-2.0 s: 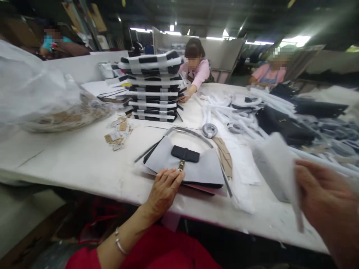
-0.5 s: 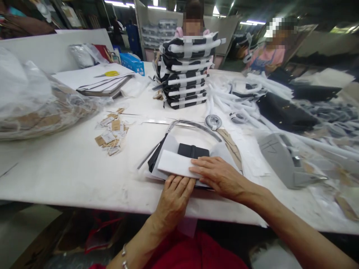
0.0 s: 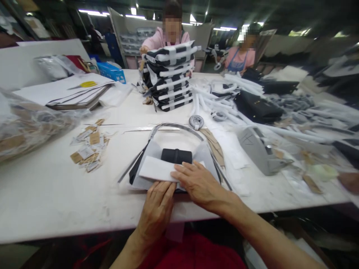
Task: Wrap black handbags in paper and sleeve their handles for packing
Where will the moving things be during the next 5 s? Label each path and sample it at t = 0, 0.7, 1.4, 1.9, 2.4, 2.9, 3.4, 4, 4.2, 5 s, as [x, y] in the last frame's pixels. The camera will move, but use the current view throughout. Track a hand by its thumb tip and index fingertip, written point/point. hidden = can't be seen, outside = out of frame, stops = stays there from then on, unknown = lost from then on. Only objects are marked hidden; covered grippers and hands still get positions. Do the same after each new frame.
white rectangular foam pad: [165, 170] [167, 171] [177, 170] [174, 173] [177, 173] [176, 174] [177, 174] [173, 168] [165, 168] [171, 176]
left hand: [171, 195]/[178, 184] [169, 189]/[172, 176] [173, 187]/[177, 174] [175, 187]/[178, 170] [178, 188]/[181, 175] [180, 186]/[183, 174] [178, 189]/[183, 177] [171, 180]/[180, 168] [162, 181]/[172, 170] [166, 189]/[175, 179]
right hand: [184, 181]/[172, 175] [181, 191]/[174, 174] [180, 191]/[176, 180] [180, 190]/[179, 165] [182, 188]/[179, 171] [189, 166]/[185, 160] [201, 193]/[186, 180] [192, 177]/[182, 168] [183, 179]/[173, 170] unknown

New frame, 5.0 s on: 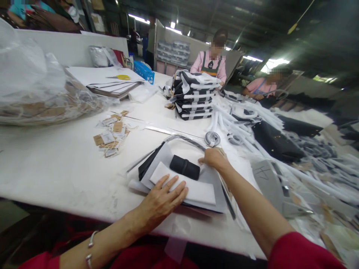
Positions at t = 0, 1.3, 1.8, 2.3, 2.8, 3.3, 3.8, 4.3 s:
translucent white paper strip: hidden [178, 243] [180, 241] [180, 242] [180, 240] [180, 241] [180, 236] [190, 235]
left hand: [177, 199]/[188, 191] [178, 198]/[189, 192] [176, 200]/[189, 193] [188, 197]/[188, 194] [190, 198]/[190, 198] [192, 206]/[195, 203] [190, 204]/[193, 204] [191, 206]/[193, 205]

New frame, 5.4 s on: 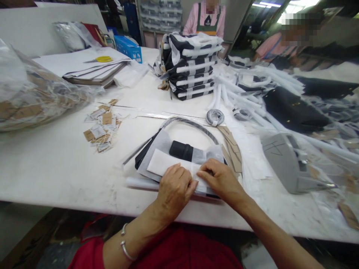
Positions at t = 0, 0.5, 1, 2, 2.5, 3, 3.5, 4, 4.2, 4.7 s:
black handbag with paper-covered flap: [181, 163] [183, 164] [188, 165] [178, 164] [182, 165] [181, 164] [181, 163] [181, 163] [182, 165] [182, 166]
white rectangular foam pad: [177, 169] [179, 169] [186, 171] [177, 169] [182, 169] stops
translucent white paper strip: [197, 175] [200, 175] [204, 176] [201, 171] [199, 172] [197, 176] [196, 176] [197, 171] [198, 170] [196, 165]
piece of clear tape: hidden hidden hidden [345, 189] [272, 189] [194, 176] [193, 175] [197, 166] [198, 170] hidden
left hand: [194, 178]/[190, 185] [192, 184]/[199, 183] [201, 195]/[206, 186] [192, 193]/[203, 185] [190, 193]/[203, 185] [191, 195]/[203, 185] [194, 196]/[203, 185] [192, 195]/[202, 185] [193, 195]/[202, 186] [184, 194]/[192, 176]
right hand: [199, 172]/[202, 177] [197, 172]/[202, 173] [239, 164]/[238, 165] [347, 186]/[349, 195] [276, 184]/[277, 189] [203, 177]/[202, 175] [199, 176]/[201, 172] [200, 156]/[199, 145] [203, 142]/[204, 137] [192, 198]/[190, 177]

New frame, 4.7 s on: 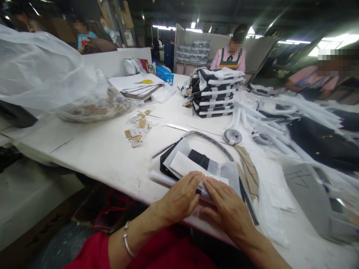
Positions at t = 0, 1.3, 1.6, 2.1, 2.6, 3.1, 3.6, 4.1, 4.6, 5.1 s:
black handbag with paper-covered flap: [199, 170] [203, 168] [206, 170] [206, 170] [206, 170] [210, 169] [208, 167] [194, 166] [200, 165] [199, 162]
white rectangular foam pad: [198, 171] [208, 172] [207, 173] [207, 173] [208, 172] [211, 166] [208, 165] [200, 166] [204, 162] [200, 159]
translucent white paper strip: [212, 172] [219, 172] [224, 176] [224, 177] [223, 175] [232, 175] [235, 172] [220, 177] [218, 173] [216, 168]
translucent white paper strip: hidden hidden hidden hidden hidden hidden hidden hidden [286, 216] [272, 201]
white foam tube sleeve: [194, 190] [205, 187] [208, 188] [211, 186] [215, 187] [218, 179] [213, 178] [198, 177] [203, 173] [203, 171]
left hand: [198, 195]/[208, 180] [176, 179]/[187, 174] [177, 184]/[186, 175] [172, 181]/[187, 174] [174, 182]/[183, 179] [176, 172]/[192, 164] [180, 170]/[188, 166] [178, 173]/[185, 169] [176, 172]/[185, 164] [173, 171]/[180, 159]
right hand: [204, 202]/[205, 182] [195, 183]/[186, 172] [194, 183]/[186, 172] [186, 190]/[187, 171] [184, 190]/[187, 170] [196, 171]/[193, 159] [200, 188]/[201, 159] [225, 197]/[219, 161] [255, 176]/[254, 158] [266, 188]/[264, 187]

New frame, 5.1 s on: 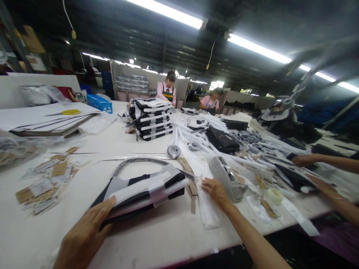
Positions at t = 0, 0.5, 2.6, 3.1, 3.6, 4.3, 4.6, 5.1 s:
black handbag with paper-covered flap: [140, 192] [139, 193] [142, 200] [139, 198] [133, 200] [139, 200] [143, 201] [148, 198]
white rectangular foam pad: [141, 188] [137, 187] [144, 198] [142, 198] [136, 198] [141, 199] [143, 199] [148, 196]
translucent white paper strip: [158, 191] [154, 188] [158, 199] [158, 197] [152, 208] [154, 210] [157, 201] [161, 199]
translucent white paper strip: [206, 196] [206, 196] [121, 259] [133, 189] [131, 187] [113, 198] [118, 200] [111, 252]
white foam tube sleeve: [147, 200] [141, 199] [146, 216] hidden hidden hidden hidden [154, 210]
left hand: [108, 219]/[115, 199] [104, 218]/[110, 198] [117, 230]/[128, 214] [120, 227]/[129, 213] [113, 225]/[124, 212] [108, 230]/[119, 215] [108, 229]/[111, 211] [111, 227]/[120, 209]
right hand: [201, 187]/[200, 186] [202, 174]/[202, 176] [137, 170]/[140, 173] [137, 165]/[138, 168] [131, 166]/[132, 169] [115, 197]/[115, 200] [114, 228]/[102, 234] outside

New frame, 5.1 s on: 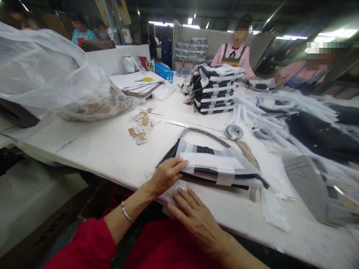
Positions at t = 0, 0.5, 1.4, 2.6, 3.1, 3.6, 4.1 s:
black handbag with paper-covered flap: [210, 164] [217, 168] [220, 172] [217, 172] [220, 171] [218, 170] [216, 172]
white rectangular foam pad: [211, 162] [218, 168] [221, 171] stops
translucent white paper strip: [225, 170] [233, 178] [238, 175] [235, 181] [237, 179] [233, 178] [233, 177]
translucent white paper strip: [181, 187] [200, 202] [191, 206] [188, 209] stops
white foam tube sleeve: [216, 176] [223, 184] hidden hidden hidden hidden hidden
left hand: [179, 171]/[187, 163] [188, 177]/[197, 171] [190, 181]/[198, 175] [186, 176]/[195, 166] [185, 178]/[197, 171] [192, 177]/[197, 170] [193, 177]/[197, 174]
right hand: [180, 216]/[170, 207] [210, 215]/[200, 211] [202, 175]/[198, 175] [200, 185]/[193, 183] [200, 183]/[195, 185] [197, 181]/[192, 182] [201, 185]/[197, 186]

